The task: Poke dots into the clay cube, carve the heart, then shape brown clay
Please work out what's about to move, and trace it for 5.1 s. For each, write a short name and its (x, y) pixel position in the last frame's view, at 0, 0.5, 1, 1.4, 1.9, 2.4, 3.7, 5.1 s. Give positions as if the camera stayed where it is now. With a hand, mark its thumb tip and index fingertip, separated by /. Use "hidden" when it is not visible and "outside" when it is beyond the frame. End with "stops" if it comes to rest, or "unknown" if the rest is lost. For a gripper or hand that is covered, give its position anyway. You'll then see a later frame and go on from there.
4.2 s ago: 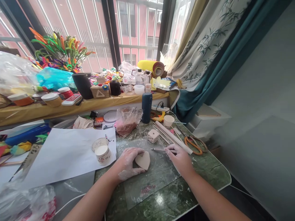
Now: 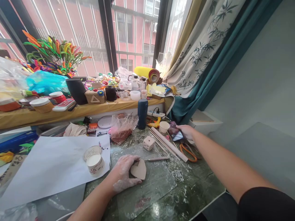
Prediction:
clay carving tool: (158, 159) (158, 159) (164, 157) (162, 163) (172, 160) (172, 154) (171, 154) (156, 154)
right hand: (173, 125)/(172, 126) (169, 141)/(165, 139) (162, 157)/(156, 152) (165, 160)/(157, 153) (166, 158)/(162, 156) (167, 152)/(163, 155) (166, 154)/(163, 155) (159, 149)/(156, 154)

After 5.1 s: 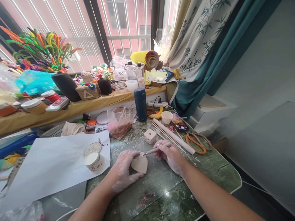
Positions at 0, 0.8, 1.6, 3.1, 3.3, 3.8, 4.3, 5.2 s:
clay carving tool: (156, 150) (155, 149) (155, 151) (158, 155) (159, 155) (157, 154) (158, 157) (158, 157)
left hand: (140, 174)/(140, 155) (140, 173)/(140, 155) (140, 174)/(140, 154) (142, 180)/(141, 156) stops
right hand: (159, 144)/(156, 149) (161, 145)/(159, 148) (159, 147)/(162, 150) (159, 155)/(161, 155) (160, 154)/(162, 156) (159, 154)/(161, 155) (159, 156)/(160, 157) (160, 157)/(161, 158)

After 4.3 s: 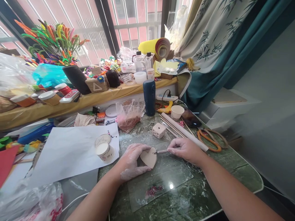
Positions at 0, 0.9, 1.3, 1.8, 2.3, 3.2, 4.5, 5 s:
clay carving tool: (166, 151) (166, 151) (166, 154) (166, 152) (164, 153) (162, 156) (160, 148) (160, 148)
right hand: (168, 150)/(169, 151) (168, 151)/(170, 152) (168, 152)/(170, 154) (168, 152)/(169, 153) (167, 153)/(168, 155) (164, 153)/(166, 156) (164, 139)/(166, 144) (162, 138)/(164, 144)

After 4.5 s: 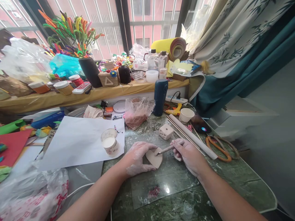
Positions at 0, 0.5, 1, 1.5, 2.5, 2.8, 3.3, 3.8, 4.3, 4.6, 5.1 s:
right hand: (172, 140)/(172, 145) (171, 139)/(171, 145) (170, 138)/(171, 144) (167, 138)/(170, 143) (169, 140)/(170, 147) stops

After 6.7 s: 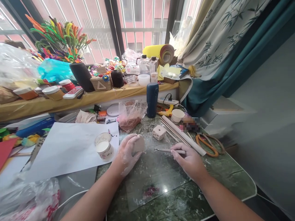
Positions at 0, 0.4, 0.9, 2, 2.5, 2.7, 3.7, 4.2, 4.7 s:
heart-shaped clay piece: (139, 145) (141, 146) (144, 148) (139, 146) (141, 145) (138, 142) (134, 147) stops
clay carving tool: (170, 150) (168, 149) (164, 151) (163, 153) (163, 154) (162, 154) (163, 151) (164, 151) (175, 145)
left hand: (140, 150)/(140, 137) (140, 152)/(141, 135) (143, 154)/(142, 138) (142, 154)/(141, 139) (141, 143)/(138, 140) (138, 142)/(135, 137) (139, 153)/(131, 138) (140, 153)/(132, 143) (140, 154)/(133, 143)
right hand: (172, 149)/(172, 150) (171, 147)/(171, 149) (166, 145)/(168, 150) (169, 151)/(168, 147) (168, 151)/(166, 145) (167, 152)/(165, 146) (170, 152)/(164, 149) (168, 154)/(162, 151) (173, 146)/(170, 146)

